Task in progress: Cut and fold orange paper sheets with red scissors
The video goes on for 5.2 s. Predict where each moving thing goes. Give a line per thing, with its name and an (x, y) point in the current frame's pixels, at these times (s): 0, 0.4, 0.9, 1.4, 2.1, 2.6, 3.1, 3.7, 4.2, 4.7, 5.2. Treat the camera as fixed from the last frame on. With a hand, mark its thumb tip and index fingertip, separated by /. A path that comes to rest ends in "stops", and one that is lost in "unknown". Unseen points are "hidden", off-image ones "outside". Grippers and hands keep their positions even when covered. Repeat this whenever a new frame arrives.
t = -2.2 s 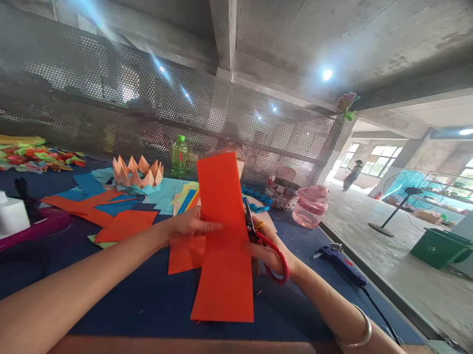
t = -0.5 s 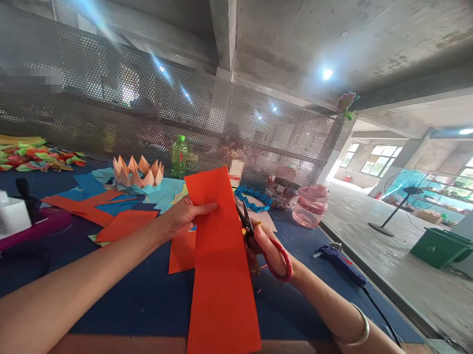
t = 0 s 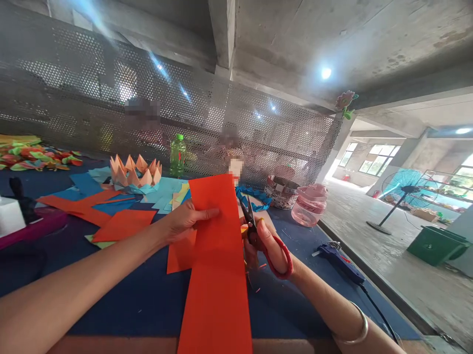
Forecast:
long orange paper sheet: (218, 260) (216, 252) (211, 241) (208, 242) (204, 234) (188, 206) (179, 196) (174, 193) (175, 193) (175, 192) (178, 189)
red and yellow handled scissors: (255, 238) (254, 240) (251, 244) (250, 245) (250, 244) (259, 260) (261, 258) (259, 265) (255, 266) stops
left hand: (223, 212)/(224, 210) (217, 202)/(219, 198) (210, 193)/(210, 189) (208, 193)/(207, 185) (203, 188)/(200, 179) (180, 172)/(177, 165) (166, 169)/(168, 160) (160, 164)/(158, 153) stops
right hand: (259, 221)/(238, 226) (257, 222)/(237, 228) (249, 231)/(237, 246) (247, 236)/(235, 251) (249, 231)/(232, 246) (258, 234)/(233, 269) (264, 232)/(228, 255) (262, 240)/(225, 261) (262, 242)/(221, 262) (263, 242)/(223, 263) (259, 248)/(228, 270)

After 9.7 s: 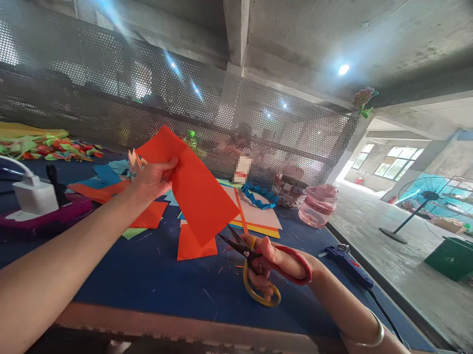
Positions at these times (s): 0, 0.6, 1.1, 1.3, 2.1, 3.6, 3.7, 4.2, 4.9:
long orange paper sheet: (190, 183) (191, 184) (195, 195) (201, 203) (226, 243) (234, 254) stops
red and yellow handled scissors: (259, 259) (259, 259) (261, 255) (261, 252) (264, 233) (261, 231) stops
left hand: (176, 159)/(174, 153) (179, 160)/(177, 153) (186, 165)/(186, 156) (197, 170)/(195, 163) (229, 199)/(230, 196) (233, 204)/(233, 204) (233, 204)/(233, 204) (232, 204)/(230, 204) (233, 206)/(234, 206)
right hand: (266, 238)/(228, 252) (266, 240)/(227, 249) (269, 233)/(228, 236) (267, 229)/(227, 237) (270, 211)/(237, 216) (267, 214)/(239, 215) stops

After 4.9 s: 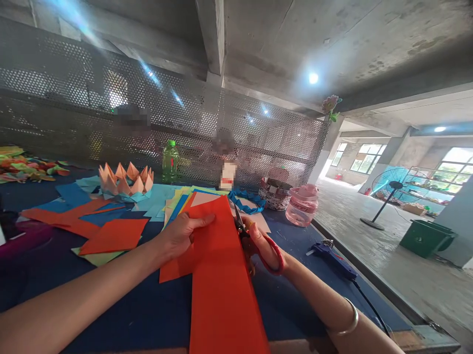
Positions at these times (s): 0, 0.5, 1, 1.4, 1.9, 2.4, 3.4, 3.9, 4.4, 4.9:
long orange paper sheet: (220, 267) (219, 270) (219, 270) (218, 272) (218, 275) (217, 275) (212, 270) (218, 267) (234, 237) (241, 243)
red and yellow handled scissors: (247, 238) (247, 238) (248, 239) (248, 239) (247, 239) (249, 238) (268, 230) (257, 225) stops
left hand: (218, 216)/(220, 216) (221, 220)/(221, 219) (220, 220)/(221, 218) (223, 222)/(223, 219) (222, 224)/(224, 223) (223, 224)/(223, 222) (218, 218)/(214, 215) (211, 209)/(209, 207) (202, 201)/(202, 201) (190, 255)/(196, 237)
right hand: (252, 223)/(229, 223) (250, 224)/(229, 224) (251, 223)/(229, 223) (252, 222)/(230, 223) (251, 223)/(229, 223) (253, 221)/(229, 221) (264, 231)/(267, 225) (227, 246)/(237, 257) (245, 231)/(249, 237) (249, 228)/(247, 229)

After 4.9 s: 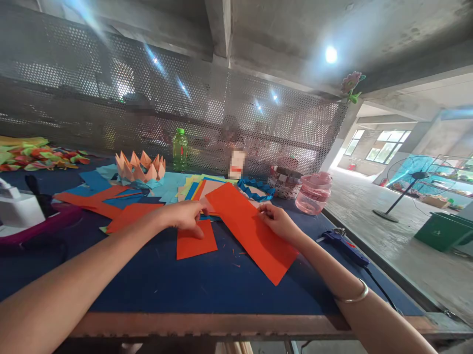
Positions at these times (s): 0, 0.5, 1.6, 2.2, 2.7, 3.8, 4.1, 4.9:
long orange paper sheet: (251, 227) (249, 224) (245, 224) (239, 214) (237, 212) (236, 212) (238, 212) (242, 214)
left hand: (203, 236)/(208, 221) (202, 235)/(201, 225) (213, 206)/(204, 207) (209, 206)/(202, 205) (207, 204)/(199, 205) (208, 204)/(200, 206) (212, 205)/(201, 206) (216, 211)/(199, 211)
right hand: (258, 214)/(257, 215) (262, 216)/(257, 218) (261, 213)/(256, 212) (267, 211)/(264, 208) (262, 215)/(263, 212) (262, 218)/(266, 214) (259, 213)/(262, 204) (240, 197)/(238, 199)

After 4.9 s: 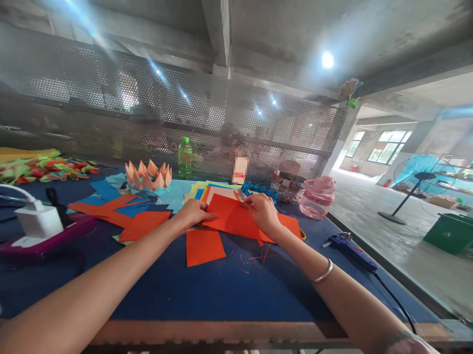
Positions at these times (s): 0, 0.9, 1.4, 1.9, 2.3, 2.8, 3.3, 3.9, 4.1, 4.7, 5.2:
long orange paper sheet: (248, 219) (251, 224) (251, 225) (253, 226) (253, 227) (254, 228) (256, 228) (261, 229) (260, 230) (256, 232) (255, 228)
small orange paper square: (204, 246) (204, 246) (204, 246) (204, 246) (204, 246) (204, 246) (204, 250) (215, 229) (220, 228) (223, 229) (227, 220)
left hand: (223, 217)/(205, 218) (215, 204)/(216, 204) (218, 209)/(213, 210) (219, 207)/(212, 207) (201, 242)/(197, 231) (197, 243)/(197, 236) (208, 248)/(207, 233) (217, 214)/(224, 219) (223, 213)/(232, 206) (226, 215)/(234, 201) (231, 206)/(233, 209)
right hand: (245, 202)/(243, 205) (248, 207)/(244, 210) (248, 208)/(243, 211) (242, 208)/(236, 203) (246, 210)/(242, 209) (242, 218)/(244, 207) (249, 217)/(246, 207) (249, 212)/(240, 210) (246, 213)/(237, 213) (237, 210)/(236, 214) (243, 208)/(241, 209)

